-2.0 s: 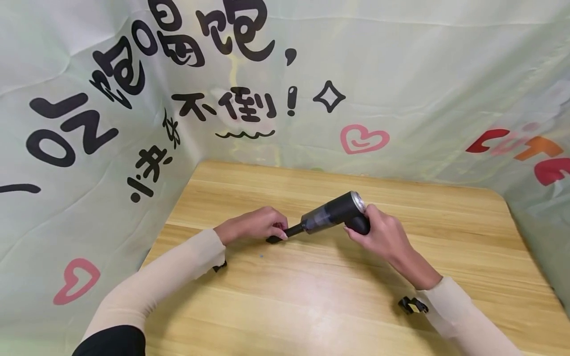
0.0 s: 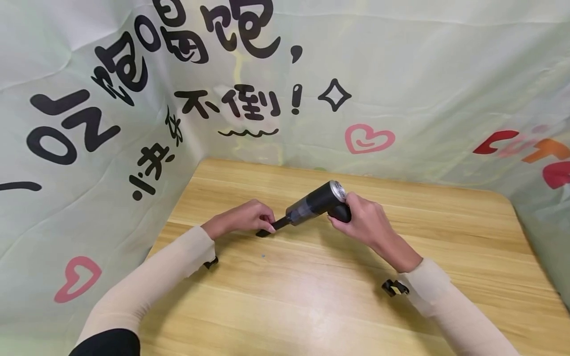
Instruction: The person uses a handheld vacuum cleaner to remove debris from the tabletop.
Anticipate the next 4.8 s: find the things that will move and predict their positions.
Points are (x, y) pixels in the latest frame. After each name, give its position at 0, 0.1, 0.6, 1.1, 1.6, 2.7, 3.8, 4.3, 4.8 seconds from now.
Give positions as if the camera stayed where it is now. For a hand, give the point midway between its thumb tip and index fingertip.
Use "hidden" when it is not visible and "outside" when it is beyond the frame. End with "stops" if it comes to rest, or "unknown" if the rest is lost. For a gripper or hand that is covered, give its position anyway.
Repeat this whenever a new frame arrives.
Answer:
black handheld vacuum cleaner: (311, 205) (309, 205) (304, 203) (300, 198) (298, 196) (299, 201) (293, 207) (297, 210) (309, 202)
left hand: (278, 232) (277, 232) (272, 229) (270, 221) (267, 218) (268, 225) (261, 230) (265, 232) (278, 221)
right hand: (345, 214) (343, 214) (338, 212) (333, 207) (329, 204) (333, 210) (325, 216) (332, 218) (345, 210)

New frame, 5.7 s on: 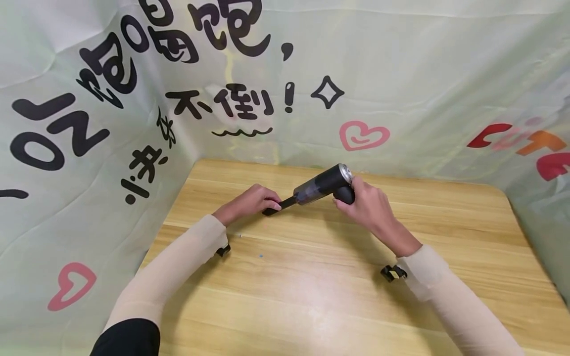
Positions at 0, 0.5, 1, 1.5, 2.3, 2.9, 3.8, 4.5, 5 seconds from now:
black handheld vacuum cleaner: (317, 187) (323, 184) (328, 190) (326, 197) (319, 200) (318, 214) (315, 196) (303, 189) (300, 189)
left hand: (286, 209) (292, 207) (295, 213) (292, 219) (286, 221) (283, 230) (282, 217) (274, 209) (272, 210)
right hand: (349, 196) (354, 193) (360, 200) (359, 207) (352, 210) (356, 219) (352, 203) (336, 198) (334, 198)

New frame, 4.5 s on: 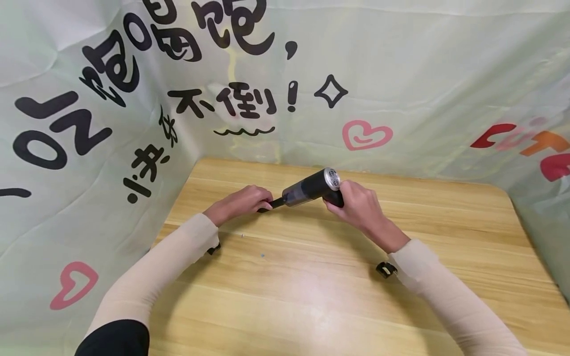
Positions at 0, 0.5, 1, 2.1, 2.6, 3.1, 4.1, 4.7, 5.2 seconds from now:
black handheld vacuum cleaner: (305, 189) (302, 189) (297, 187) (275, 188) (281, 190) (285, 190) (305, 202) (319, 220) (324, 217)
left hand: (276, 208) (274, 209) (269, 209) (249, 214) (255, 222) (260, 227) (279, 243) (285, 255) (287, 251)
right hand: (339, 198) (337, 198) (330, 196) (306, 190) (313, 191) (318, 189) (339, 201) (358, 218) (364, 217)

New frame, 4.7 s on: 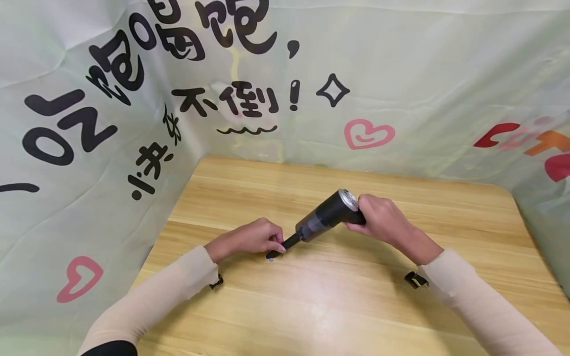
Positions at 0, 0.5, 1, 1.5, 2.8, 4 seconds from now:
black handheld vacuum cleaner: (321, 219) (325, 215) (326, 224) (328, 224) (336, 209) (330, 225)
left hand: (287, 253) (289, 249) (289, 255) (288, 250) (295, 229) (289, 229)
right hand: (359, 217) (365, 216) (365, 224) (366, 227) (373, 223) (355, 245)

